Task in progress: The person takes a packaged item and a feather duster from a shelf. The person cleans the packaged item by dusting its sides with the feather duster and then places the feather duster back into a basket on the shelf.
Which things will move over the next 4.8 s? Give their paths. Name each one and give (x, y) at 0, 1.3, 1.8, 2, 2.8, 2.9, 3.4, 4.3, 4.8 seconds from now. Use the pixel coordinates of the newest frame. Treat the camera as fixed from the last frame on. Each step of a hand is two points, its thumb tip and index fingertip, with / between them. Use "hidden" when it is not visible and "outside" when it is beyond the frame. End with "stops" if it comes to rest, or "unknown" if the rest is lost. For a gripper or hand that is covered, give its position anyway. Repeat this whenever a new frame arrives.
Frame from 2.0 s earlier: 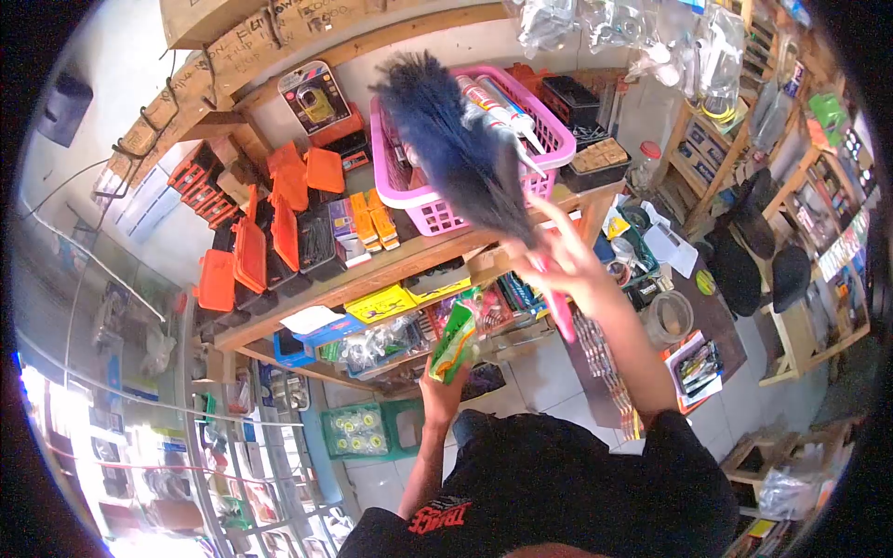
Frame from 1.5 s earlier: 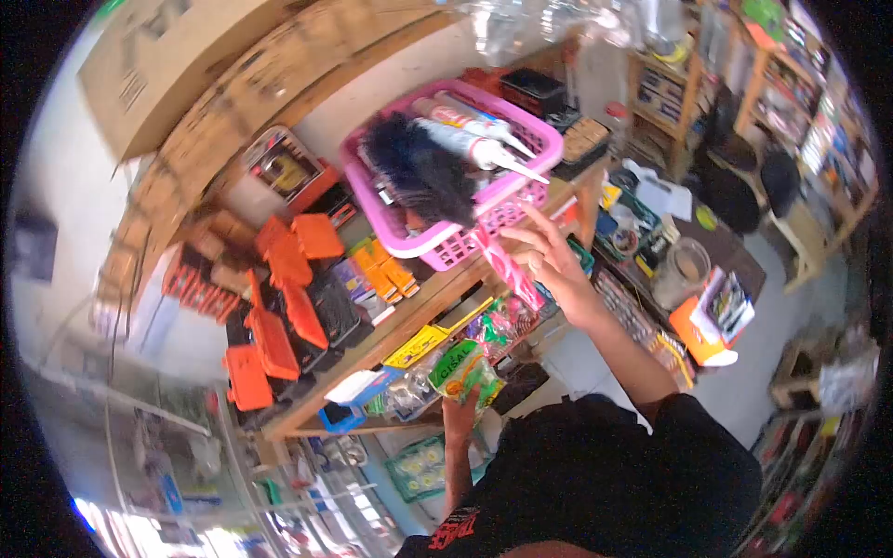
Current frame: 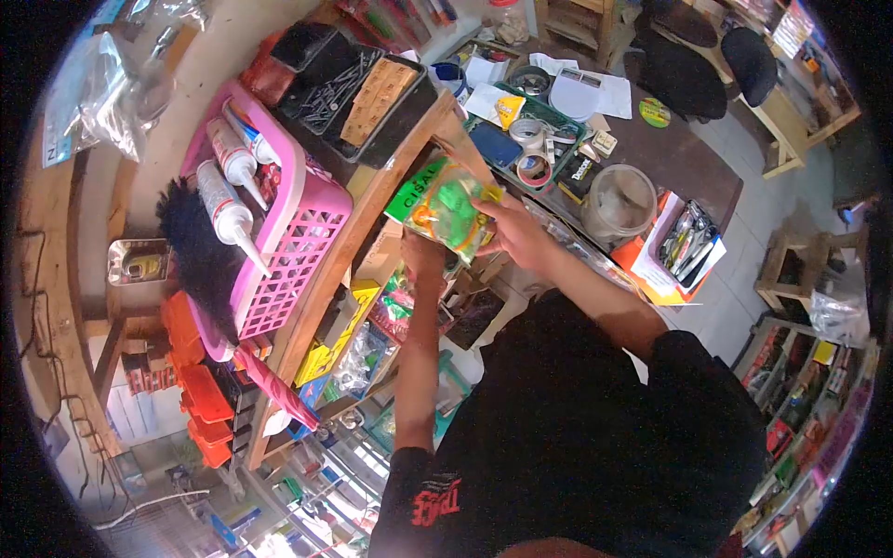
dark feather duster with pink handle: (212, 286) (212, 286) (212, 286) (212, 286) (212, 286) (212, 286) (212, 286) (210, 288) (189, 341)
CISAL packet with yellow contents: (450, 224) (450, 224) (450, 224) (450, 224) (454, 220) (452, 221) (463, 219) (425, 392) (406, 445)
left hand: (434, 222)/(413, 216) (430, 226)/(422, 213) (436, 239)/(407, 216) (435, 269)/(400, 251) (470, 386)/(461, 384) (475, 389)/(465, 384) (453, 335)/(448, 326) (407, 399)/(421, 378) (397, 448)/(405, 430)
right hand: (478, 201)/(475, 194) (377, 155)/(378, 155) (383, 163)/(381, 161) (418, 181)/(408, 174) (456, 209)/(469, 200) (455, 210)/(469, 200) (485, 218)/(492, 217) (316, 331)/(309, 348) (251, 404)/(249, 394)

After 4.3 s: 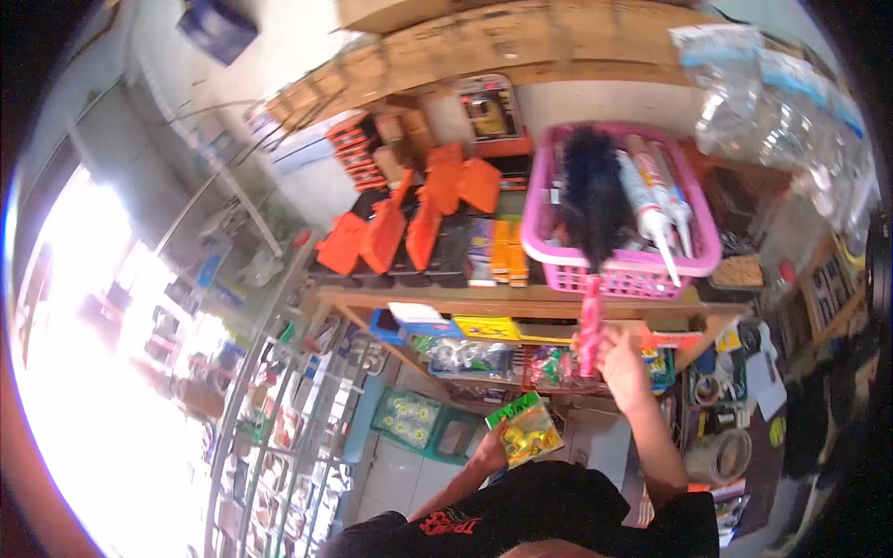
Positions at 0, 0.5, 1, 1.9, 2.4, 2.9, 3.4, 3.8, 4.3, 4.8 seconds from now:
dark feather duster with pink handle: (593, 220) (566, 216) (495, 333) (475, 373) (535, 349) (638, 369) (567, 419) (545, 438) (562, 427) (551, 434)
CISAL packet with yellow contents: (525, 430) (465, 440) (402, 407) (414, 392) (492, 421) (537, 398) (525, 358) (549, 365) (524, 365) (518, 374)
left hand: (505, 418)/(528, 419) (447, 433)/(467, 431) (382, 408)/(401, 398) (400, 392)/(420, 383) (471, 412)/(495, 406) (515, 385)/(541, 386) (505, 346)/(533, 349) (510, 350)/(543, 358) (499, 354)/(532, 362) (497, 364)/(530, 370)
right hand: (630, 331)/(593, 329) (556, 307)/(548, 298) (458, 425)/(458, 418) (506, 438)/(510, 435) (531, 439)/(545, 415) (598, 455)/(597, 452) (573, 492)/(570, 508) (571, 501)/(570, 516) (567, 503)/(566, 518) (576, 502)/(574, 519)

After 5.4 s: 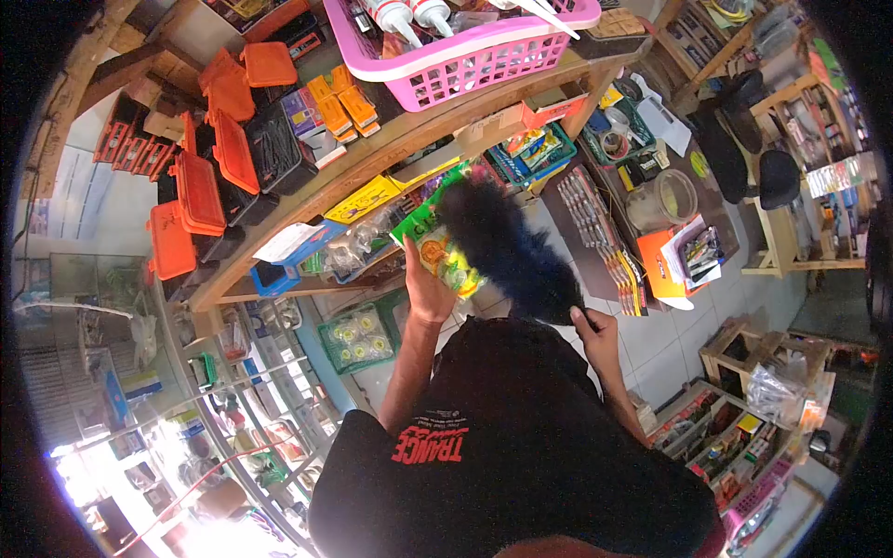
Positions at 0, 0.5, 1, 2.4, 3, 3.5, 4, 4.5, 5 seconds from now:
dark feather duster with pink handle: (513, 254) (513, 240) (520, 236) (501, 250) (487, 299) (488, 303) (498, 286) (507, 294) (517, 305)
CISAL packet with yellow contents: (441, 240) (446, 252) (450, 250) (415, 230) (451, 218) (455, 216) (446, 215) (451, 222) (464, 256)
left hand: (405, 240)/(439, 219) (397, 246)/(427, 217) (398, 250)/(427, 220) (372, 240)/(410, 208) (407, 231)/(431, 213) (414, 233)/(431, 212) (416, 229)/(437, 207) (419, 232)/(439, 213) (422, 259)/(453, 245)
right hand: (572, 314)/(580, 334) (567, 308)/(579, 334) (568, 306)/(567, 322) (558, 316)/(565, 329) (568, 315)/(574, 327) (566, 325)/(575, 337) (576, 313)/(589, 331) (590, 314)/(600, 330) (603, 315)/(619, 326)

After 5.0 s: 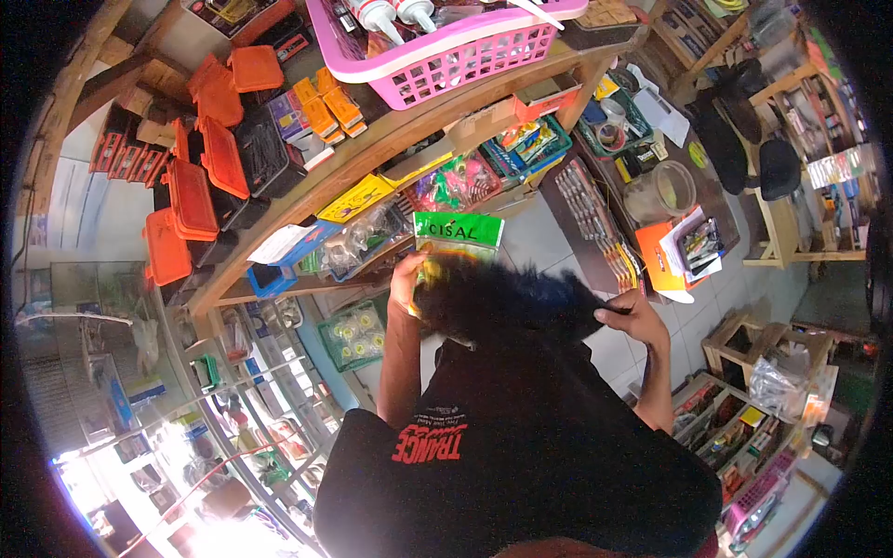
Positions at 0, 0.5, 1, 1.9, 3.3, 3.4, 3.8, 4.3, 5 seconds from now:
dark feather duster with pink handle: (511, 301) (510, 304) (502, 277) (412, 215) (479, 296) (509, 248) (474, 295) (473, 280) (487, 240)
CISAL packet with yellow contents: (455, 254) (454, 268) (458, 295) (508, 238) (400, 225) (395, 234) (391, 228) (387, 224) (402, 236)
left hand: (413, 257)/(444, 243) (393, 222)/(460, 233) (399, 224)/(442, 213) (435, 266)/(476, 240) (364, 246)/(394, 217) (365, 248)/(393, 220) (360, 252)/(387, 220) (361, 252)/(387, 223) (380, 255)/(401, 229)
right hand: (599, 311)/(615, 322) (597, 308)/(612, 318) (585, 295)/(599, 307) (499, 283)/(508, 262) (554, 310)/(568, 321) (556, 309)/(569, 321) (555, 310)/(566, 319) (556, 306)/(567, 320) (555, 296)/(571, 320)

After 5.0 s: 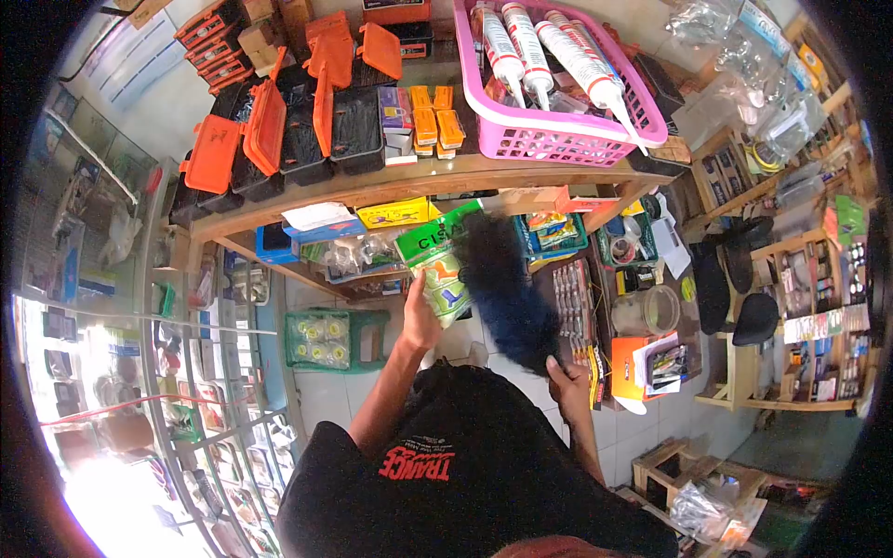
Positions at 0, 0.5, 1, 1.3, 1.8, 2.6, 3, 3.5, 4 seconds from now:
dark feather duster with pink handle: (508, 296) (507, 280) (466, 297) (461, 294) (483, 282) (462, 310) (461, 317) (465, 325) (481, 324)
CISAL packet with yellow contents: (444, 262) (446, 270) (472, 241) (467, 239) (428, 273) (435, 240) (427, 243) (426, 249) (434, 254)
left hand: (418, 269)/(444, 256) (423, 274)/(451, 261) (400, 275)/(440, 259) (399, 272)/(435, 257) (406, 267)/(438, 251) (393, 255)/(428, 235) (372, 259)/(413, 236) (378, 258)/(415, 234) (388, 258)/(429, 247)
right hand: (549, 362)/(555, 387) (538, 356)/(543, 383) (525, 354)/(535, 381) (518, 351)/(528, 378) (521, 355)/(524, 377) (526, 359)/(532, 381) (525, 367)/(534, 387) (534, 369)/(537, 385) (554, 360)/(566, 378)

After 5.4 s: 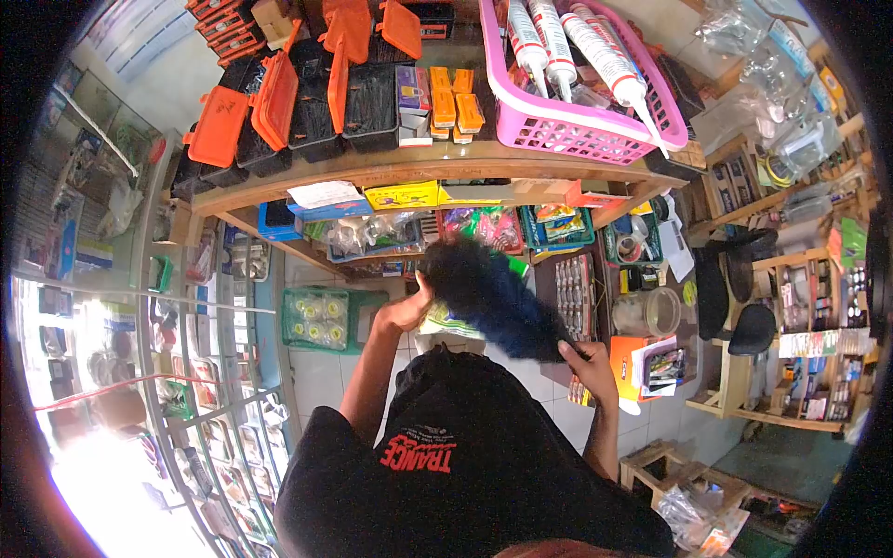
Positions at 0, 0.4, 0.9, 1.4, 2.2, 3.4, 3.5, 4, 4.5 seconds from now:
dark feather duster with pink handle: (500, 301) (489, 305) (473, 306) (463, 316) (490, 291) (476, 275) (489, 265) (482, 264) (457, 276)
CISAL packet with yellow contents: (460, 310) (472, 285) (460, 245) (431, 242) (413, 256) (412, 266) (423, 263) (420, 262) (391, 251)
left hand: (436, 283)/(467, 278) (426, 271)/(455, 272) (389, 252)/(442, 241) (366, 258)/(420, 237) (358, 261)/(410, 236) (378, 263)/(416, 244) (381, 260)/(420, 242) (381, 266)/(418, 248) (384, 269)/(421, 244)
right hand: (562, 347)/(572, 367) (555, 347)/(567, 368) (541, 350)/(550, 368) (537, 353)/(549, 376) (543, 350)/(552, 370) (534, 333)/(537, 359) (533, 332)/(534, 357) (526, 329)/(524, 353) (520, 332)/(517, 359)

